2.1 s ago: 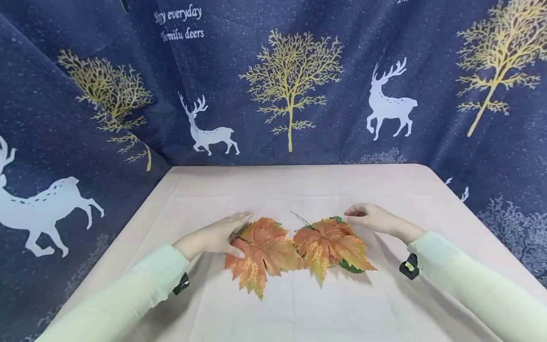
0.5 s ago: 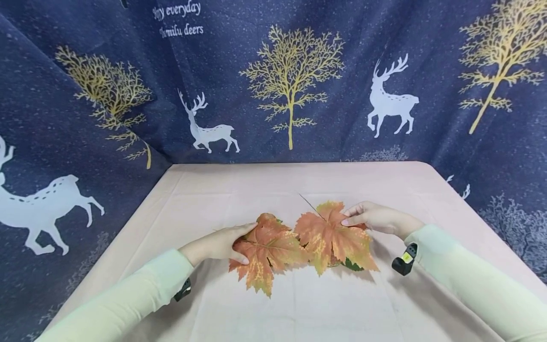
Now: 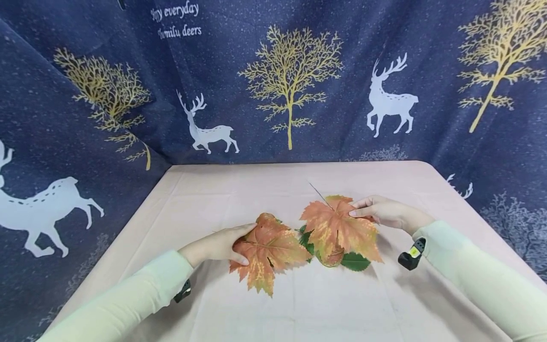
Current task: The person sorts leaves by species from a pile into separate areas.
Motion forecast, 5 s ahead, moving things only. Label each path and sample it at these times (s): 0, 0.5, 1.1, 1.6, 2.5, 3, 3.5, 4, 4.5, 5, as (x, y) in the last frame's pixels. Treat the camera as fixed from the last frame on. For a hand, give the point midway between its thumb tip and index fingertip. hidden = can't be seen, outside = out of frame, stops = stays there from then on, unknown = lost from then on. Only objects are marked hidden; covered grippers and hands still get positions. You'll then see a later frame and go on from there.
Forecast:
large orange maple leaf: (339, 227) (347, 210) (354, 196) (367, 190) hidden hidden (376, 192) stops
right hand: (348, 215) (357, 203) (366, 190) (378, 184) unknown

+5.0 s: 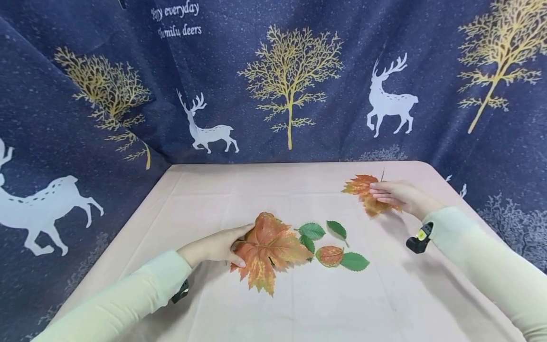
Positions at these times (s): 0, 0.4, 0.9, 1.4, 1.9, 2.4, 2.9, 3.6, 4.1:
large orange maple leaf: (268, 251) (269, 250) (269, 250) (268, 250) (268, 250) (269, 250) (269, 248) (281, 226) (300, 216)
right hand: (371, 188) (352, 191) (324, 201) (306, 211) (295, 224) (287, 232) (282, 239) (291, 208) (311, 197)

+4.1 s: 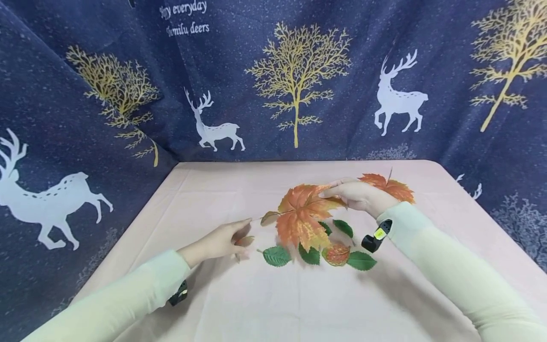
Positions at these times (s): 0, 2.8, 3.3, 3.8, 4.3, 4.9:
large orange maple leaf: (306, 215) hidden (417, 191) stops
left hand: (248, 236) (244, 250) stops

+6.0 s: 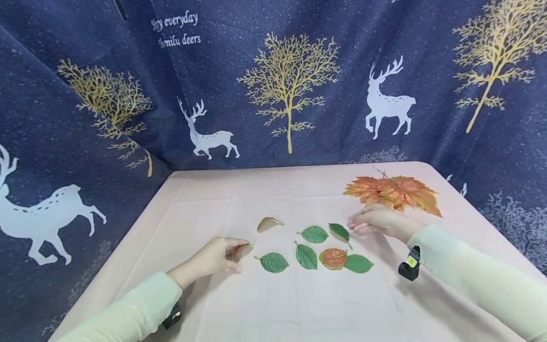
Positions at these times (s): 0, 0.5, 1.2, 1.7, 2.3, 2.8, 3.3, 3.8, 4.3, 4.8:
small curled green leaf: (339, 232) (339, 232) (336, 233) (337, 231) (333, 216) (329, 204) (326, 191) (330, 182) (324, 186) (326, 189)
right hand: (350, 221) (340, 228) (339, 233) (340, 230) (339, 215) (338, 207) (335, 192) (337, 184) (332, 188) (333, 188)

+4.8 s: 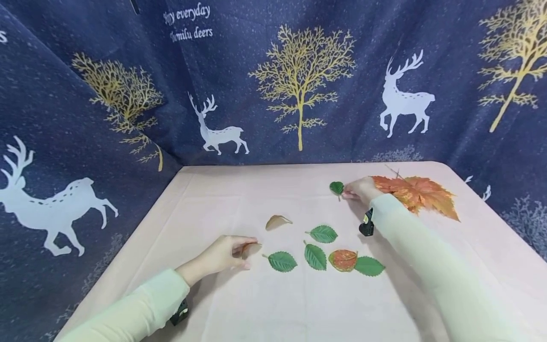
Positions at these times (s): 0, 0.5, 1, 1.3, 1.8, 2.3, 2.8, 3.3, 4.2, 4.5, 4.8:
small green leaf: (323, 234) (323, 234) (323, 234) (323, 234) (323, 234) (325, 236) (324, 232) (322, 221) (327, 195) (328, 187) (326, 189)
right hand: (345, 187) (349, 184) (341, 191) (332, 202) (324, 221) (328, 229) (329, 226) (330, 219) unknown

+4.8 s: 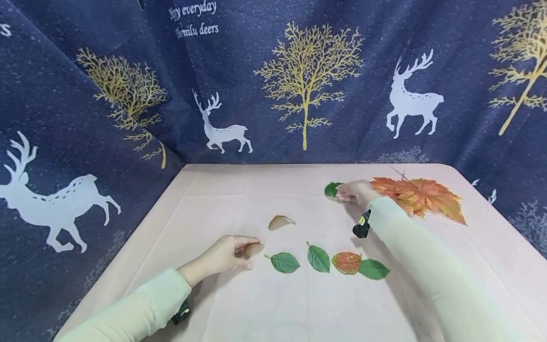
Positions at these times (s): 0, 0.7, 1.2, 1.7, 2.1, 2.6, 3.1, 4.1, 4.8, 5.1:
right hand: (338, 189) (338, 190) (338, 190) (340, 188) (337, 187) (333, 194) (329, 210) (323, 246) (322, 254) (322, 252)

